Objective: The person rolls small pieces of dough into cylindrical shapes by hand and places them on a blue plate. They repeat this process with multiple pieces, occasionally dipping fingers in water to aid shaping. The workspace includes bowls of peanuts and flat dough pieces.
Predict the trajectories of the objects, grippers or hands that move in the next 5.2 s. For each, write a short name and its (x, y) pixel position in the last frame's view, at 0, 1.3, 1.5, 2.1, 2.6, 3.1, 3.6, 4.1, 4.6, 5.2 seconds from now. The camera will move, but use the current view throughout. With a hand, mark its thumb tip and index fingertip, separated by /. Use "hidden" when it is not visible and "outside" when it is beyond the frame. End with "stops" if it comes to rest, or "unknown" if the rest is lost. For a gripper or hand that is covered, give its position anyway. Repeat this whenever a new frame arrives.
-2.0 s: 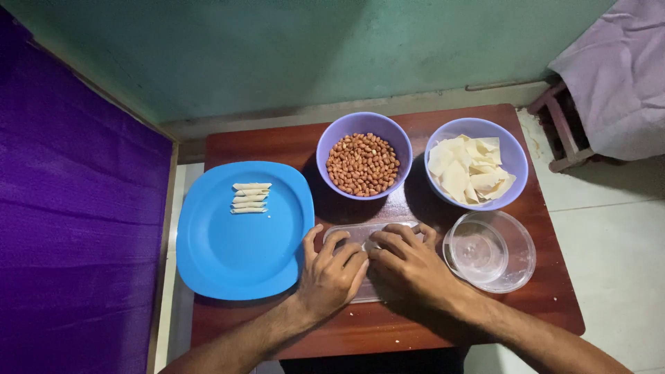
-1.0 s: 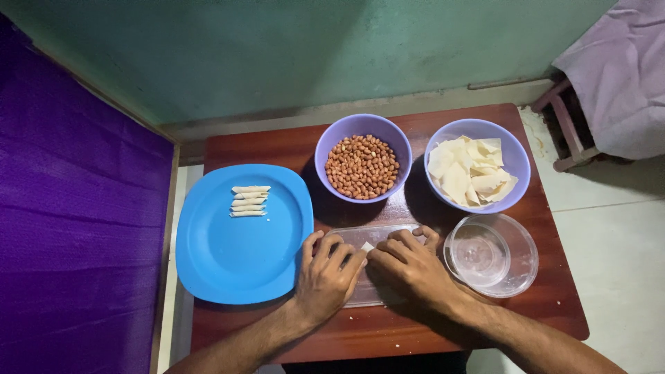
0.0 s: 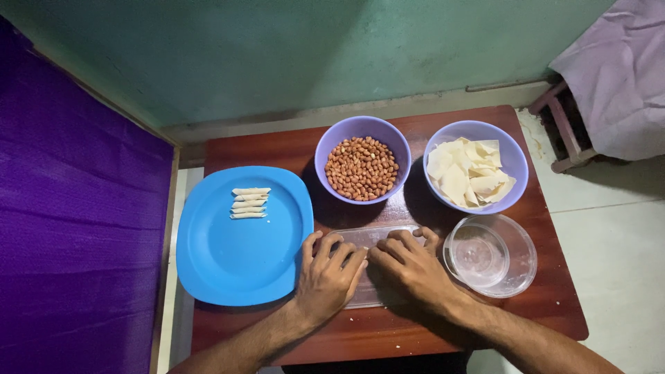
small rolled piece of pale dough: (367, 249) (373, 272) (376, 274) (373, 278) (364, 281) (364, 260) (373, 240) (393, 235) (377, 222) (365, 215)
left hand: (363, 259)/(363, 252) (371, 277)/(368, 276) (368, 277)/(366, 277) (370, 289)/(374, 279) (366, 281)/(356, 267) (367, 270)/(354, 251) (370, 249)/(348, 216) (392, 253)/(362, 213) (374, 227)/(349, 195) (358, 219)/(325, 201)
right hand: (380, 270)/(371, 253) (371, 276)/(369, 272) (371, 280)/(370, 274) (371, 282)/(370, 280) (371, 287)/(366, 275) (371, 267)/(368, 254) (379, 256)/(384, 235) (389, 236)/(401, 231) (410, 215)/(408, 212) (419, 223)/(388, 213)

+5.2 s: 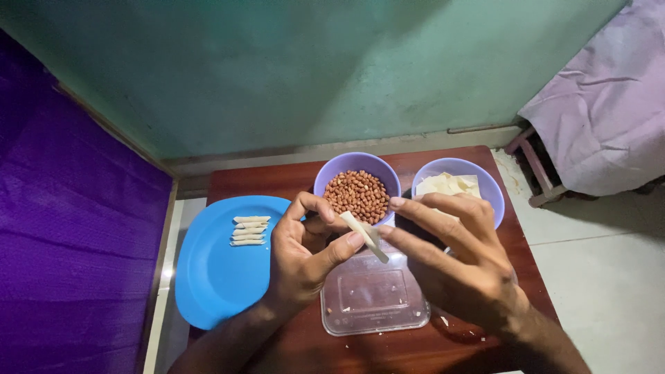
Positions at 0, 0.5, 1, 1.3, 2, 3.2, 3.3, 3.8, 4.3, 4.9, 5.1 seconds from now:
small rolled piece of pale dough: (365, 236) (374, 238) (397, 247) (399, 247) (392, 255) (383, 238) (380, 232) (377, 230) (383, 243) (382, 248) (382, 251)
left hand: (358, 239)/(329, 223) (368, 239)/(343, 223) (392, 245)/(365, 240) (395, 245)/(369, 239) (388, 254)/(352, 251) (375, 239)/(338, 243) (371, 236)/(334, 242) (369, 236)/(337, 242) (383, 256)/(367, 220) (378, 257)/(365, 238) (380, 257)/(368, 238)
right hand: (412, 241)/(385, 231) (408, 233)/(403, 224) (438, 300)/(465, 281) (442, 300)/(456, 285) (424, 280)/(436, 280) (420, 247)/(406, 228) (414, 246)/(403, 225) (383, 252)/(402, 222) (393, 251)/(424, 224) (389, 261)/(421, 231) (388, 260)/(418, 232)

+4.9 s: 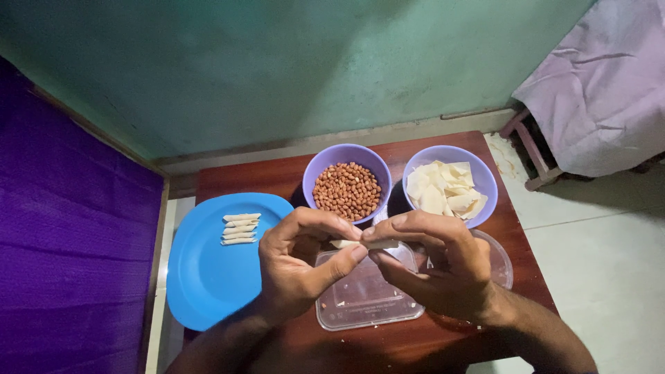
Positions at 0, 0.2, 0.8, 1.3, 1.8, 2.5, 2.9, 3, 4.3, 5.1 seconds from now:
left hand: (362, 254)/(347, 235) (363, 254)/(350, 235) (365, 259)/(352, 239) (369, 266)/(351, 233) (361, 257)/(340, 229) (360, 254)/(337, 227) (360, 254)/(337, 226) (361, 254)/(337, 225) (362, 245)/(346, 227) (359, 270)/(361, 260)
right hand: (374, 257)/(403, 226) (372, 256)/(401, 227) (373, 258)/(401, 224) (380, 269)/(416, 239) (379, 259)/(404, 252) (372, 270)/(389, 255) (374, 271)/(387, 253) (378, 271)/(392, 252) (374, 245)/(394, 221) (380, 259)/(397, 215)

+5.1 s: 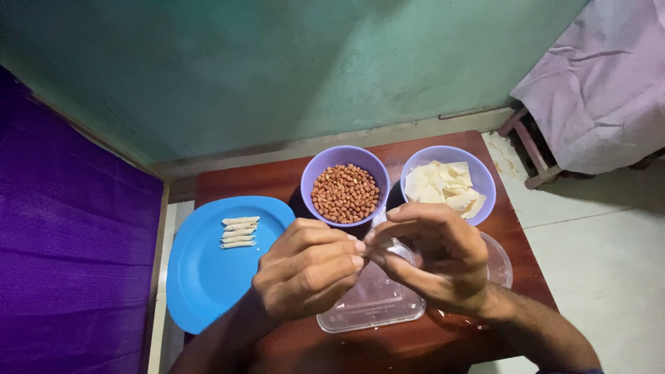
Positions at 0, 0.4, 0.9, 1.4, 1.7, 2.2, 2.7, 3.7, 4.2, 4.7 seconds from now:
left hand: (356, 272)/(358, 262) (354, 277)/(360, 282) (364, 268)/(343, 236) (363, 261)/(336, 234) (360, 261)/(328, 220) (357, 257)/(329, 214) (358, 256)/(326, 207) (359, 260)/(347, 233) (362, 253)/(355, 245) (365, 264)/(359, 245)
right hand: (378, 260)/(394, 216) (377, 267)/(392, 221) (378, 266)/(408, 232) (372, 266)/(408, 244) (367, 290)/(385, 255) (369, 285)/(399, 246) (367, 261)/(381, 205) (371, 256)/(391, 217) (372, 253)/(391, 219) (372, 256)/(393, 231)

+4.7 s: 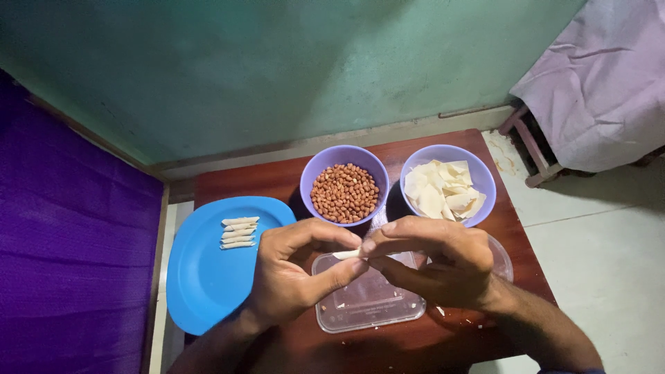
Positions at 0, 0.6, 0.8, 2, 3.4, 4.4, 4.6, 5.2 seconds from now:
small rolled piece of pale dough: (365, 252) (366, 251) (367, 251) (351, 223) (351, 227) (354, 232) stops
left hand: (364, 264)/(357, 245) (364, 259)/(360, 245) (365, 263)/(362, 248) (339, 227)/(352, 230) (342, 225)/(346, 249) (344, 230)/(357, 248) (345, 231)/(348, 255) (345, 231)/(354, 248)
right hand: (370, 256)/(391, 230) (373, 257)/(390, 228) (376, 262)/(392, 222) (382, 261)/(407, 203) (359, 278)/(379, 253) (373, 296)/(383, 265) (372, 295)/(383, 265) (367, 285)/(372, 258)

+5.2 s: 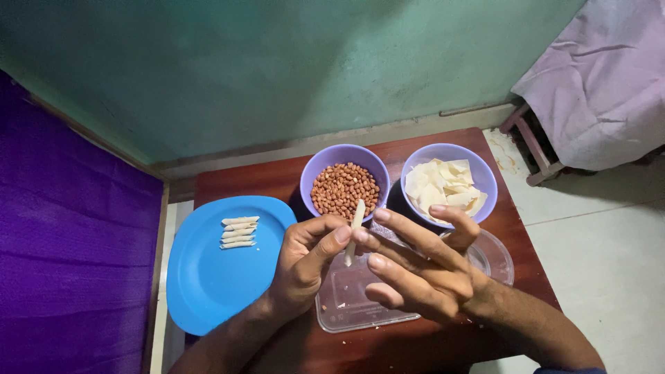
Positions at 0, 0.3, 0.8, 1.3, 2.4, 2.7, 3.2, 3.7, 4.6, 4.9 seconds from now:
small rolled piece of pale dough: (355, 232) (356, 232) (358, 231) (371, 251) (373, 249) (373, 245) (363, 231) (359, 230) (355, 228) (362, 228)
left hand: (346, 231)/(355, 248) (350, 231)/(360, 251) (352, 231)/(367, 242) (364, 247)/(381, 262) (355, 237)/(377, 271) (357, 239)/(365, 267) (358, 241)/(359, 222) (357, 240)/(354, 223) (353, 235)/(336, 203) (361, 233)/(344, 199)
right hand: (369, 286)/(374, 258) (378, 290)/(388, 262) (391, 282)/(399, 252) (377, 251)/(372, 185) (382, 248)/(377, 188) (385, 244)/(382, 186) (377, 242)/(389, 187) (370, 241)/(385, 188) (441, 247)/(443, 203) (452, 283)/(466, 275)

